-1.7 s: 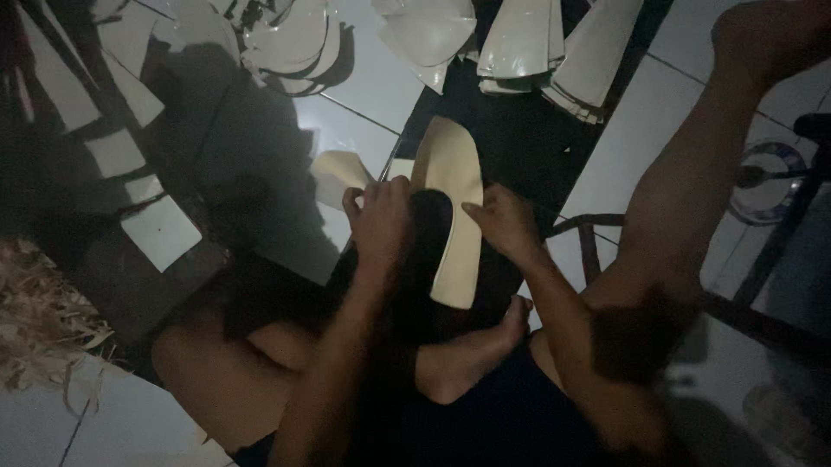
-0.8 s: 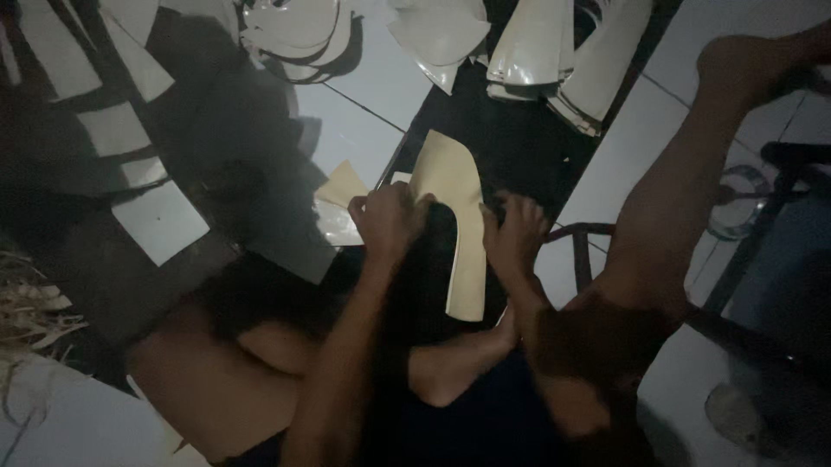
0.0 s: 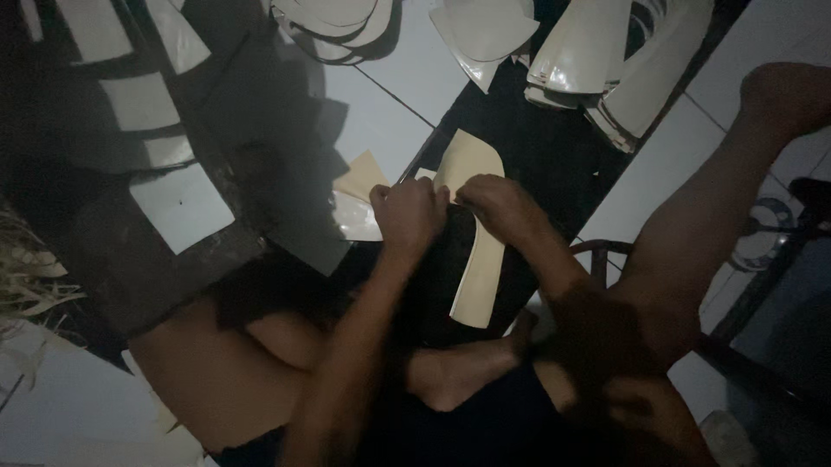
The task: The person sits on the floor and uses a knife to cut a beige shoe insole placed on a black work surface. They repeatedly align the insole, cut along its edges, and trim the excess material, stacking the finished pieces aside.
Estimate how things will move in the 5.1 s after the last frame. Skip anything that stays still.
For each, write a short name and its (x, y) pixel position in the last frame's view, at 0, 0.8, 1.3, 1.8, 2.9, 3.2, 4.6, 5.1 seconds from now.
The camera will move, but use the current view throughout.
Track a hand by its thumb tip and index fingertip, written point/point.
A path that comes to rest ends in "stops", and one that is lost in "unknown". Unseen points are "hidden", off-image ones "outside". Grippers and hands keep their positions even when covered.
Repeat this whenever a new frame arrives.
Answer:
beige U-shaped shoe piece: (467, 169) (517, 187) (492, 215) (487, 197) (499, 199) (505, 245) (521, 234) (546, 256)
left hand: (446, 192)/(427, 199) (450, 202)/(457, 195) (452, 205)/(446, 206) (445, 204)/(438, 201) (399, 238)/(368, 216) (407, 219)/(388, 209) (400, 202)/(386, 189) (408, 214)/(406, 196)
right hand: (465, 200)/(461, 197) (518, 196)/(558, 165) (504, 245)/(520, 253) (482, 220)/(483, 212) (426, 218)/(416, 214) (477, 209)/(496, 198) (429, 210)/(418, 207) (462, 214)/(476, 184)

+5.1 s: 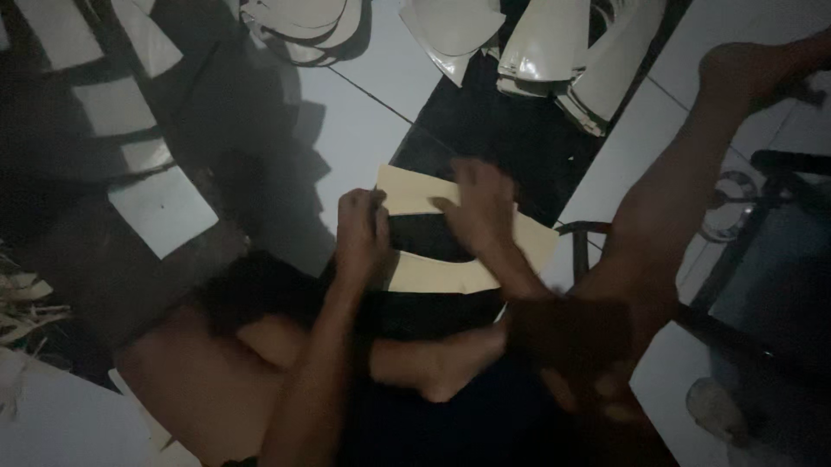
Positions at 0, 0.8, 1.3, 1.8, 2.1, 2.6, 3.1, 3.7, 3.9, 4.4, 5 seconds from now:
beige U-shaped shoe piece: (519, 240) (484, 254) (456, 256) (519, 231) (521, 233) (524, 241) (509, 237) (506, 240) (506, 230) (501, 236) (511, 235)
left hand: (382, 206)/(378, 188) (443, 306)/(450, 260) (431, 242)/(451, 221) (403, 183)/(416, 189) (388, 178)/(410, 199) (406, 209)/(409, 207) (450, 207)/(452, 204) (461, 218)/(447, 202) (449, 209)/(438, 200) (407, 204)/(391, 182) (394, 231)/(371, 201)
right hand: (435, 203)/(448, 173) (502, 259)/(499, 253) (489, 232)/(469, 213) (453, 200)/(450, 193) (464, 207)/(456, 205) (472, 239)/(462, 235) (479, 213)/(474, 202) (483, 215)/(483, 201) (468, 239)/(463, 217) (468, 223)/(466, 198) (454, 230)/(450, 206)

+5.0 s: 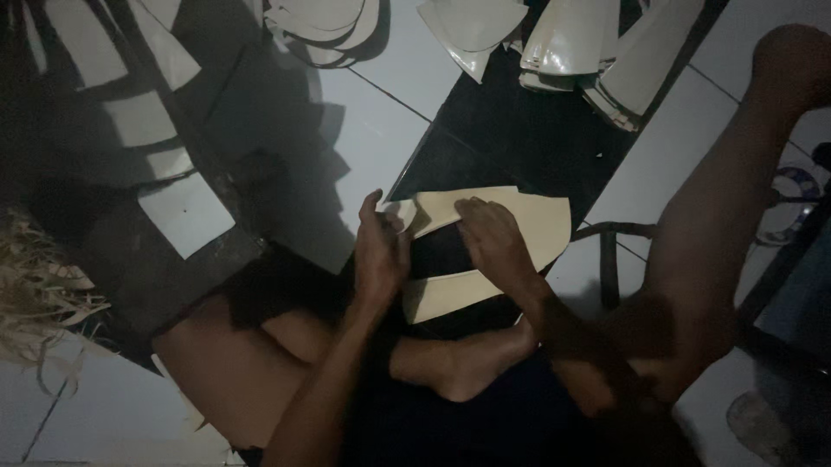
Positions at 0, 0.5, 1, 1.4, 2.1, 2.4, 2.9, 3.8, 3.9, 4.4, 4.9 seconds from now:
beige U-shaped shoe piece: (522, 233) (521, 233) (523, 235) (516, 234) (516, 234) (518, 233) (521, 228) (513, 243) (513, 244) (576, 243) (583, 275)
left hand: (404, 230)/(381, 201) (412, 271)/(416, 233) (399, 247)/(392, 229) (403, 232)/(383, 234) (395, 233)/(383, 241) (428, 236)/(426, 217) (410, 246)/(403, 214) (432, 228)/(426, 201) (446, 222)/(442, 185) (465, 243)/(476, 231) (422, 288)/(423, 278)
right hand: (465, 229)/(460, 204) (457, 239)/(447, 228) (459, 234)/(453, 215) (455, 238)/(445, 216) (448, 232)/(441, 208) (452, 232)/(448, 204) (465, 224)/(462, 198) (504, 214)/(516, 182) (501, 214)/(518, 181) (558, 282)/(554, 272) (573, 334)/(582, 319)

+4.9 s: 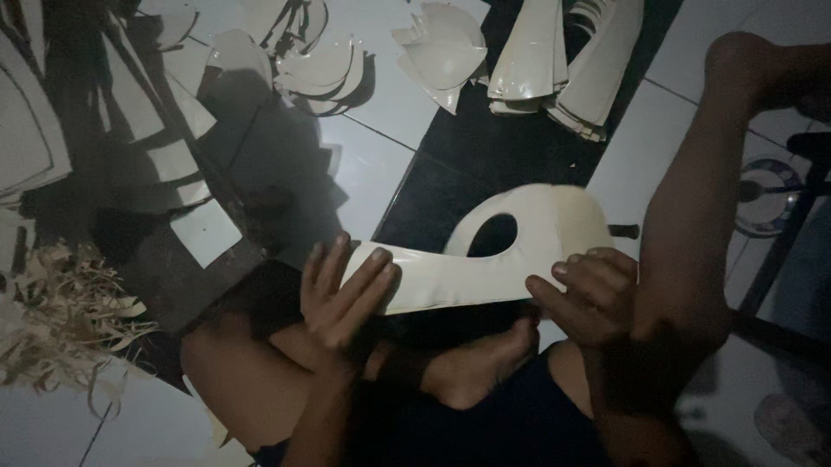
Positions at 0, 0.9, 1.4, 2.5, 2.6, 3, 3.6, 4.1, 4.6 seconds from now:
beige U-shaped shoe piece: (532, 246) (487, 197) (461, 172) (449, 146) (445, 148) (445, 148) (443, 147) stops
small dark hammer: (623, 231) (607, 229) (599, 228) (498, 179) (496, 166) (500, 189) (499, 154) (501, 125) (500, 169)
left hand: (396, 276)/(393, 264) (394, 258)/(399, 257) (453, 277)/(466, 252) (466, 273)/(468, 256) (468, 266)/(468, 253) (480, 244)/(463, 219) stops
right hand: (536, 304)/(537, 285) (553, 196)/(583, 168) (583, 244)/(581, 219) (474, 182)/(470, 174) (475, 166)/(473, 159) (478, 188)/(476, 181) (474, 155)/(476, 151) (480, 136)/(486, 134) (480, 173)/(478, 166)

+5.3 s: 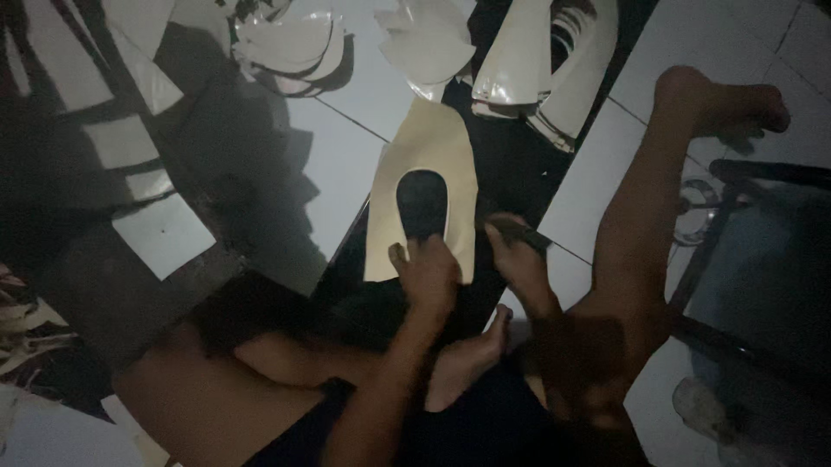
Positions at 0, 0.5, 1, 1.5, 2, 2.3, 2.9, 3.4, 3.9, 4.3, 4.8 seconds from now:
beige U-shaped shoe piece: (426, 156) (459, 222) (454, 223) (451, 224) (450, 245) (434, 276) (437, 262) (437, 265) (438, 271) (436, 276) (439, 278)
small dark hammer: (519, 233) (484, 254) (469, 198) (478, 194) (497, 231) (463, 255) (435, 190) (415, 155) (436, 155) (481, 263) (470, 227)
left hand: (439, 258)/(436, 257) (447, 274)/(447, 238) (453, 271)/(448, 242) (446, 245)/(437, 231) (418, 257)/(415, 254) (401, 267)/(399, 251) (440, 253)/(431, 218) (445, 260)/(430, 214) (445, 265)/(417, 202) (448, 273)/(415, 200) (449, 274)/(417, 202)
right hand: (491, 227)/(489, 221) (465, 247)/(464, 238) (448, 206)/(442, 193) (458, 199)/(452, 192) (470, 233)/(470, 224) (446, 255)/(441, 242) (415, 191)/(407, 177) (392, 159)/(389, 154) (418, 168)/(407, 157) (458, 260)/(455, 249) (444, 224)/(440, 211)

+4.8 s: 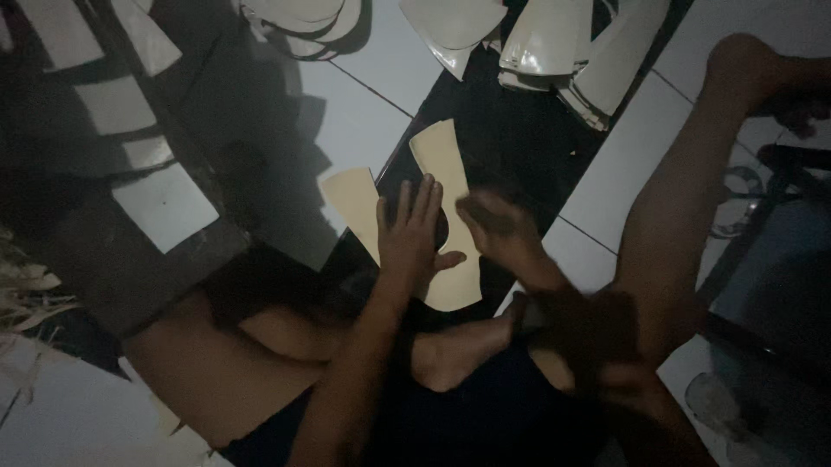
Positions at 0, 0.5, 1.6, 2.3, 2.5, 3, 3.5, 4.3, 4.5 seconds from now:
beige U-shaped shoe piece: (452, 266) (456, 269) (457, 184) (428, 178) (427, 177) (430, 178) (431, 176) (427, 141) (429, 135)
small dark hammer: (490, 215) (499, 230) (562, 236) (484, 221) (477, 197) (498, 178) (496, 221) (548, 231) (522, 239)
left hand: (463, 263)/(435, 183) (459, 274)/(439, 235) (442, 240)/(453, 203) (456, 245)/(450, 216) (452, 248)/(456, 226) (457, 248)/(456, 225) (453, 251)/(452, 222) (459, 236)/(452, 228) (467, 238)/(462, 231)
right hand: (463, 209)/(459, 195) (472, 220)/(469, 211) (531, 227)/(534, 217) (463, 215)/(459, 198) (459, 203)/(451, 185) (466, 184)/(467, 177) (475, 211)/(471, 199) (510, 217)/(516, 203) (497, 231)/(498, 218)

